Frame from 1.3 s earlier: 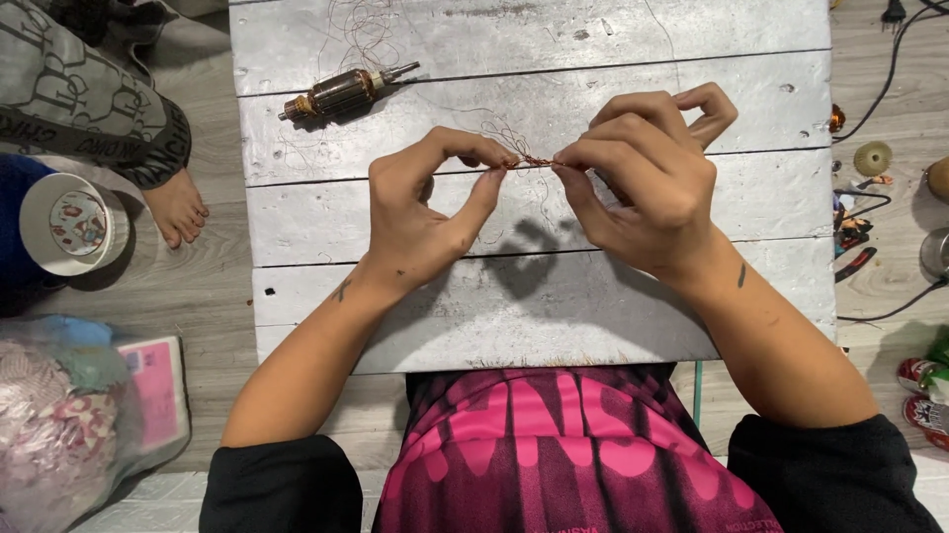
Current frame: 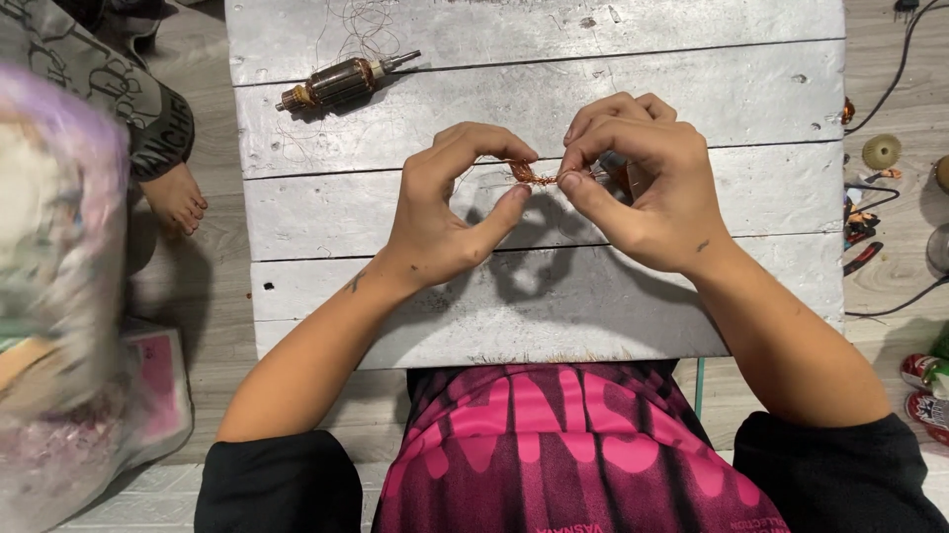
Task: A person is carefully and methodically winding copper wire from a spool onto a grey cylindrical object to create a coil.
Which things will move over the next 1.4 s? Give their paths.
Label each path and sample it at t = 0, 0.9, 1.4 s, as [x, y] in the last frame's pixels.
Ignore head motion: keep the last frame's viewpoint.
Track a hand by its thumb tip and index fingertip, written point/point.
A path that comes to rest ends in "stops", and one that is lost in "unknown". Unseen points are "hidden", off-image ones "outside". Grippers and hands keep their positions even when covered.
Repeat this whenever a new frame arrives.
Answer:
twisted copper wire bundle: [543, 179] [535, 205] [533, 186]
left hand: [528, 187]/[528, 162] [532, 192]/[516, 208] [517, 195]/[521, 170]
right hand: [558, 177]/[573, 184] [547, 193]/[553, 202] [554, 170]/[561, 186]

